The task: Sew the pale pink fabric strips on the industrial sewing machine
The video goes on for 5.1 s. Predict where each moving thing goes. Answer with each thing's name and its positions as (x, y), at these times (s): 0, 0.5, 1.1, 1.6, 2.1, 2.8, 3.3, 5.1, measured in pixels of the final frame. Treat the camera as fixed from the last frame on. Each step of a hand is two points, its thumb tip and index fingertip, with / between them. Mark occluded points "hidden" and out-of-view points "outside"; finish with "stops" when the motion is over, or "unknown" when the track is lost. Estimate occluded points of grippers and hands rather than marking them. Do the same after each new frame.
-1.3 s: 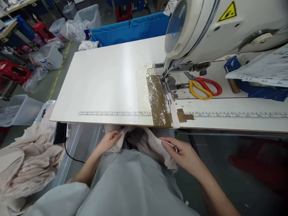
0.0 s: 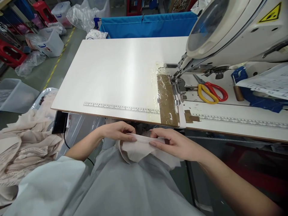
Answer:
pale pink fabric strip: (140, 146) (140, 147) (137, 141) (140, 144) (138, 146) (144, 141) (143, 143) (150, 135)
left hand: (138, 141)/(131, 141) (140, 135)/(136, 141) (143, 137)/(136, 137) (145, 136)/(137, 139) (144, 139)/(138, 141) (138, 136)/(136, 137) (125, 138)/(125, 136) (131, 114)/(127, 118)
right hand: (149, 141)/(154, 145) (151, 142)/(159, 150) (143, 143)/(145, 149) (145, 137)/(148, 141) (144, 137)/(146, 139) (151, 137)/(158, 141) (160, 143)/(168, 149) unknown

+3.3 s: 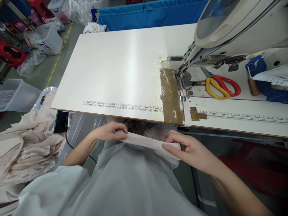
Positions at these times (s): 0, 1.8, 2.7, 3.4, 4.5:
pale pink fabric strip: (145, 143) (152, 136) (142, 126) (147, 135) (146, 138)
red and yellow handled scissors: (220, 85) (220, 85) (222, 92) (181, 137) (174, 142)
left hand: (126, 138)/(126, 136) (131, 114)/(127, 117) (148, 123)/(143, 126) (154, 130)/(145, 132) (148, 133)/(143, 138)

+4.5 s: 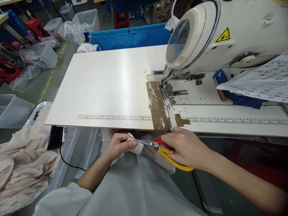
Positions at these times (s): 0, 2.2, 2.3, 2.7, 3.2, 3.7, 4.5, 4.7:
pale pink fabric strip: (137, 148) (132, 146) (131, 146) (122, 161) (115, 140) (107, 142) hidden hidden
red and yellow handled scissors: (163, 149) (197, 99) (199, 97) stops
left hand: (138, 143)/(135, 148) (129, 140)/(133, 142) (125, 143)/(130, 145) (110, 172)/(116, 182) (114, 138)/(115, 140) (83, 139)/(85, 136) (140, 152)/(141, 152) (135, 145)/(139, 143)
right hand: (166, 146)/(173, 149) (209, 105)/(203, 106) (194, 118)/(190, 122) (127, 145)/(125, 145) (119, 145)/(121, 145) (139, 138)/(132, 133) (162, 163)/(162, 160) (174, 157)/(170, 155)

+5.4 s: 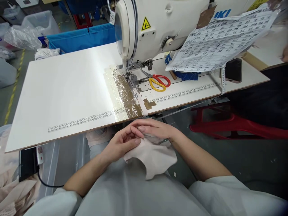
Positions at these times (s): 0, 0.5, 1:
pale pink fabric strip: (152, 156) (120, 165) (126, 105)
left hand: (141, 139)/(140, 137) (123, 154)/(127, 146) unknown
right hand: (137, 129)/(128, 130) (136, 158)/(130, 155) (189, 88)/(183, 89)

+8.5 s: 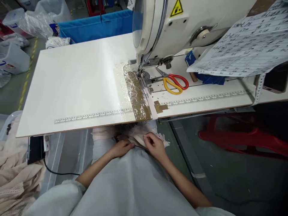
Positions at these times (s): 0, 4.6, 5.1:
pale pink fabric strip: (139, 141) (132, 109) (92, 133)
left hand: (136, 144)/(135, 151) (98, 128)/(95, 121) (86, 137)/(85, 133)
right hand: (145, 136)/(144, 141) (193, 113)/(195, 104) (149, 137)/(150, 137)

